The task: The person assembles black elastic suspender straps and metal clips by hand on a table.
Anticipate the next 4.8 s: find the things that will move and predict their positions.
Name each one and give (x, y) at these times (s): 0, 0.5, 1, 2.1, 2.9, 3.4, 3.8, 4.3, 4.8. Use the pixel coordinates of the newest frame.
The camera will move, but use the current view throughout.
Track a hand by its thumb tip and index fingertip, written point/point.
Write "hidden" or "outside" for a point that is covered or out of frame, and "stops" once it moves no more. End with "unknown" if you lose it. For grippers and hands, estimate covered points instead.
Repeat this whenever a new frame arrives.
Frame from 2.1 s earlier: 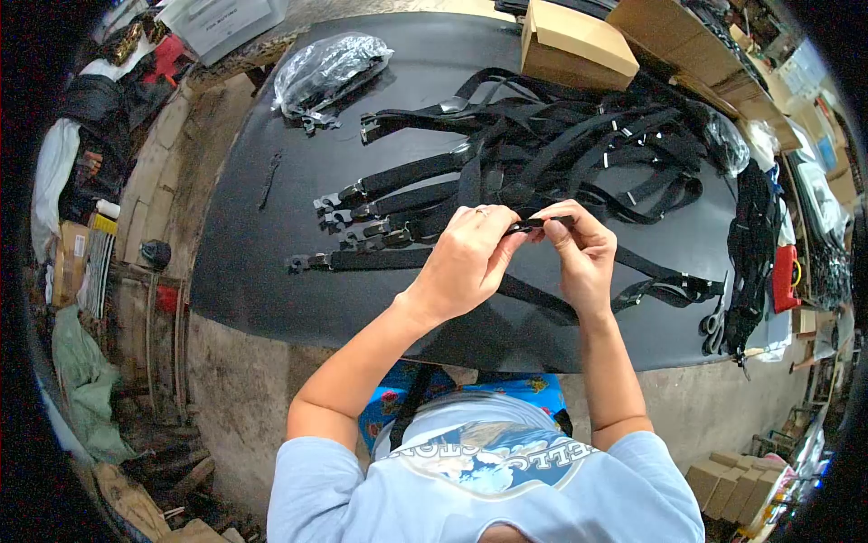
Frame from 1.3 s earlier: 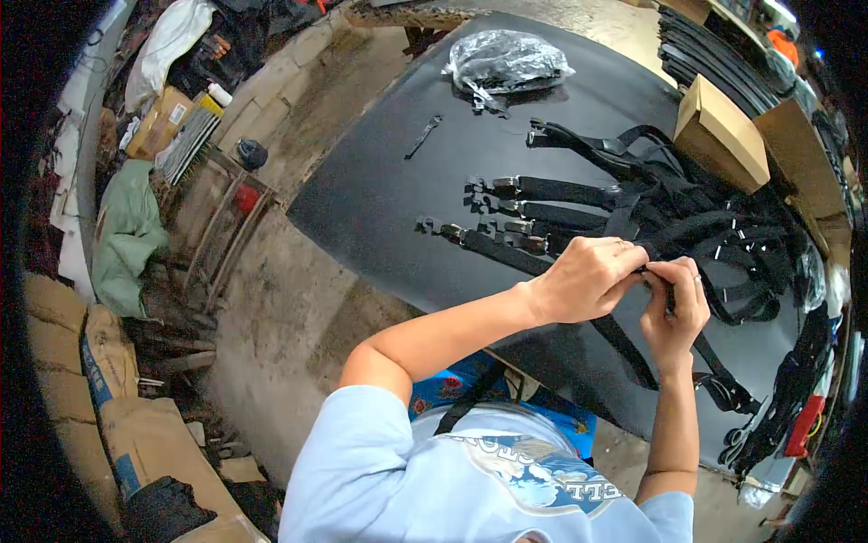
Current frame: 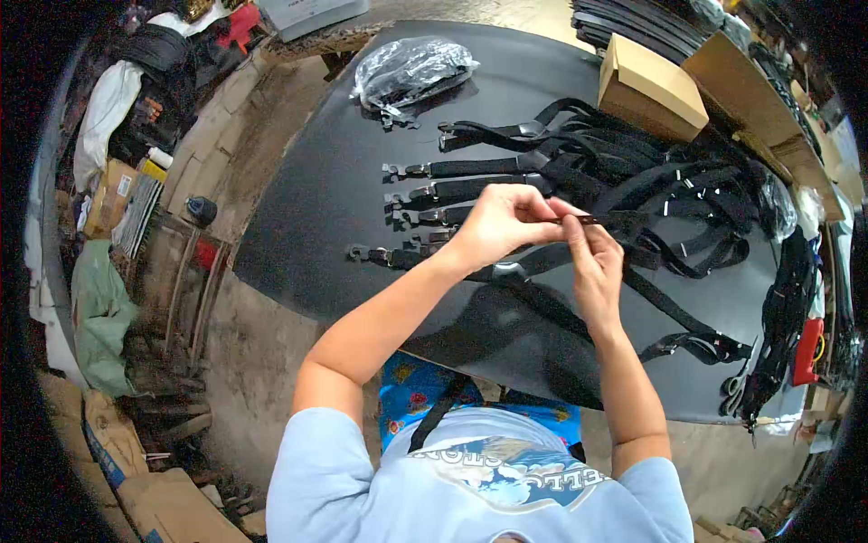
black Y-shaped suspenders: (523, 144) (513, 142) (504, 144) (617, 180) (623, 172) (627, 176) (625, 178) (601, 181) (620, 201)
black plastic hanger tab: (576, 220) (624, 271) (643, 256) (658, 235) (635, 245) (635, 233) (639, 235) (629, 225) (625, 267)
left hand: (555, 228)/(551, 220) (479, 119)/(436, 115) (466, 122)/(433, 122) (636, 176)/(641, 139) (629, 220)/(649, 201) (632, 228)/(652, 211) (626, 243)/(645, 229) (625, 236)/(629, 216) (630, 288)/(631, 273)
right hand: (573, 221)/(559, 209) (637, 259)/(620, 256) (647, 269)/(629, 258) (676, 258)/(653, 262) (663, 244)/(641, 240) (646, 264)/(652, 255) (663, 255)/(675, 236) (634, 273)/(635, 260) (645, 297)/(653, 282)

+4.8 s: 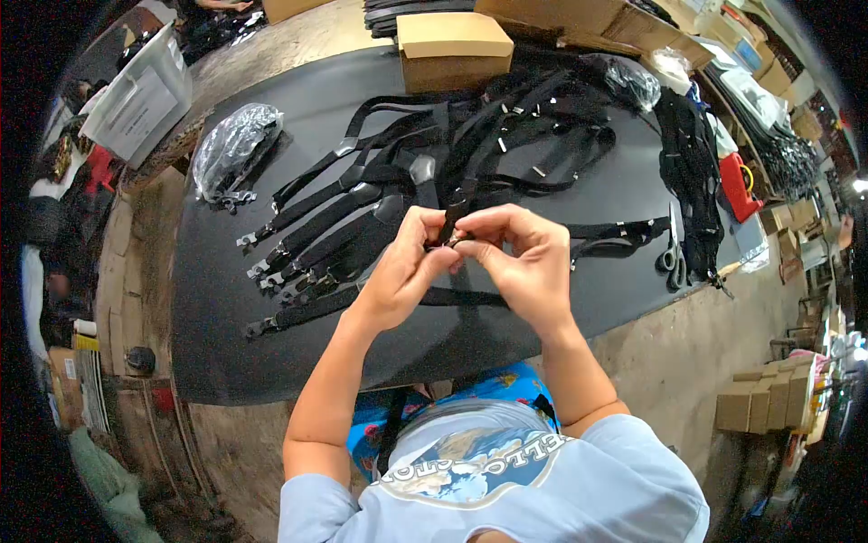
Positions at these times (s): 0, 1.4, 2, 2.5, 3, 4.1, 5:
black Y-shaped suspenders: (422, 168) (418, 186) (411, 194) (343, 199) (351, 194) stops
black Y-shaped suspenders: (345, 147) (345, 147) (345, 147) (345, 147) (345, 147) (345, 149) (368, 123)
black plastic hanger tab: (452, 224) (477, 245) (473, 249) (251, 282) (265, 270) hidden hidden
black plastic hanger tab: hidden hidden hidden (204, 219) (231, 202) (448, 219) (484, 223)
left hand: (448, 242)/(448, 228) (457, 268)/(452, 256) (446, 279)/(442, 253) (266, 251)/(268, 247) (236, 210)/(230, 221) (306, 168)/(309, 186) (321, 63)/(327, 53)
right hand: (467, 242)/(463, 225) (490, 237)/(477, 237) (461, 262)/(454, 251) (408, 253)/(404, 196) (458, 252)/(447, 233) (463, 221)/(459, 215) (495, 238)/(485, 223)

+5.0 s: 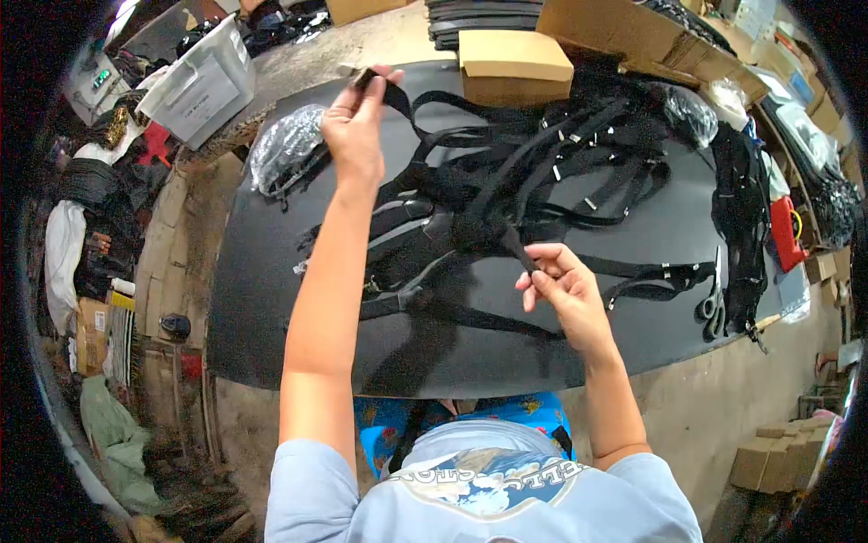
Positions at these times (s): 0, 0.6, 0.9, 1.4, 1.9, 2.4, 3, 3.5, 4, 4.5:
black Y-shaped suspenders: (423, 141) (475, 119) (497, 157) (491, 185) (500, 202) (503, 192) (511, 207) (494, 207) (476, 213) (474, 213)
black plastic hanger tab: (523, 258) (522, 218) (534, 228) (518, 243) (495, 223) (468, 239) (499, 269) (503, 284) (493, 293) (488, 298)
left hand: (377, 81)/(383, 70) (497, 158)/(506, 122) (506, 207)/(534, 182) (494, 227)/(512, 207) (462, 242)/(472, 228) (431, 247)/(456, 239) (475, 297)/(485, 265) (474, 312)/(485, 280) (479, 316)/(470, 304) (477, 314)/(468, 306)
right hand: (534, 271)/(527, 255) (542, 241)/(530, 258) (547, 225)/(529, 237) (526, 267)/(536, 255) (507, 284)/(512, 274) (476, 306)/(479, 301) (507, 313)/(506, 297) (523, 284)/(520, 275) (512, 282)/(506, 274) (505, 294)/(501, 285)

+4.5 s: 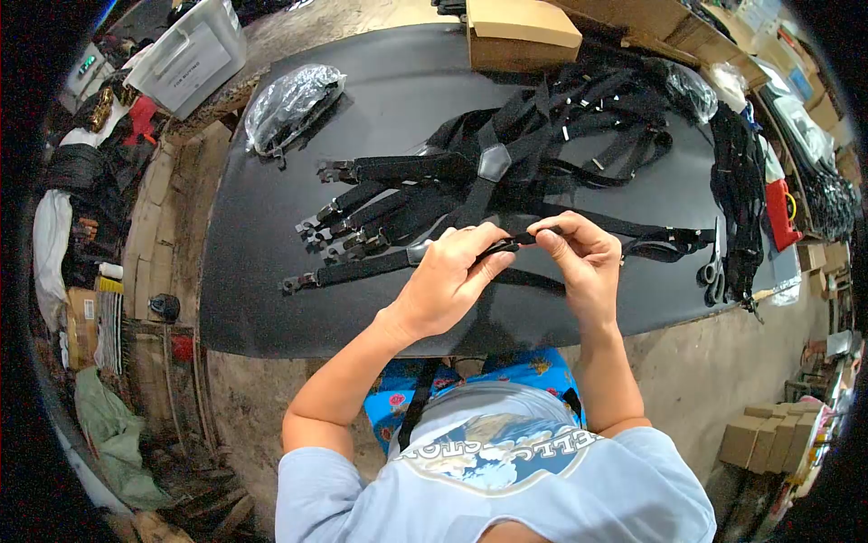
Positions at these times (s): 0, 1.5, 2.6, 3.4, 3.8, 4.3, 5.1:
black Y-shaped suspenders: (494, 162) (481, 146) (478, 151) (412, 141) stops
black Y-shaped suspenders: (415, 254) (415, 254) (415, 254) (415, 254) (389, 262) (393, 264) (408, 275)
black plastic hanger tab: (522, 239) (496, 243) hidden (291, 199) (293, 207) (293, 207) hidden
left hand: (508, 257)/(497, 250) (473, 251)/(478, 230) (481, 250)/(489, 242) (278, 201)/(279, 196) (309, 297)/(298, 270) (313, 292)/(303, 282) (307, 297)/(300, 289)
right hand: (536, 236)/(533, 228) (512, 246)/(506, 241) (514, 278)/(501, 251) (574, 257)/(567, 241) (676, 535)/(693, 542) outside (699, 372)/(684, 358)

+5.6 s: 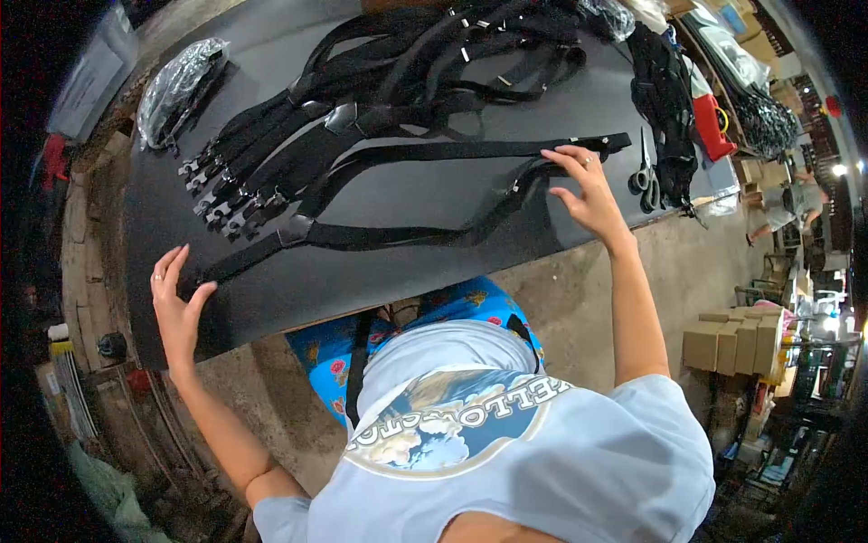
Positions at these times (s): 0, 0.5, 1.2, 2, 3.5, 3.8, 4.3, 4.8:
black Y-shaped suspenders: (296, 231) (361, 215) (338, 232) (345, 231) (314, 231) (312, 232) (315, 228) (324, 231)
left hand: (208, 285)/(191, 249) (345, 230)/(349, 217) (519, 226)/(521, 193) (520, 227)/(523, 203) (412, 233)/(412, 191) (414, 229)/(415, 199) (414, 235)/(423, 212) (410, 228)/(414, 222)
right hand: (557, 190)/(549, 155) (584, 172)/(602, 167) (537, 204)/(534, 208) (538, 207)/(530, 217) (423, 234)/(424, 203) (421, 229)/(426, 217) (432, 231)/(426, 219) (573, 190)/(553, 178)

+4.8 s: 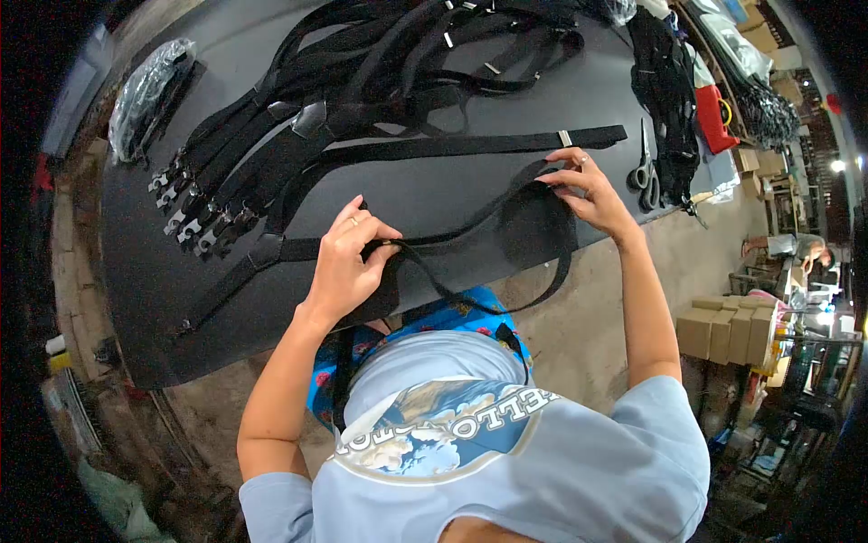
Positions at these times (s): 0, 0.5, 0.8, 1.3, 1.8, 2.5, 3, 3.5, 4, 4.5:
black Y-shaped suspenders: (296, 250) (401, 230) (397, 246) (383, 249) (391, 249) (396, 275) (393, 267) (398, 261) (392, 245) (363, 162)
left hand: (387, 244)/(391, 238) (375, 244)/(385, 223) (375, 258)/(381, 240) (369, 255)/(372, 235) (382, 258)/(379, 243) (374, 290)/(368, 275) (369, 278)/(366, 261) (375, 267)/(371, 249) (372, 253)/(374, 213) (324, 171)/(322, 155)
right hand: (568, 193)/(546, 180) (600, 185)/(594, 196) (605, 183)/(609, 192) (594, 202)/(599, 206) (415, 219)/(416, 216) (595, 162)/(601, 186) (620, 162)/(621, 178) (602, 164)/(605, 186) (605, 151)/(611, 160) (604, 147)/(600, 128)

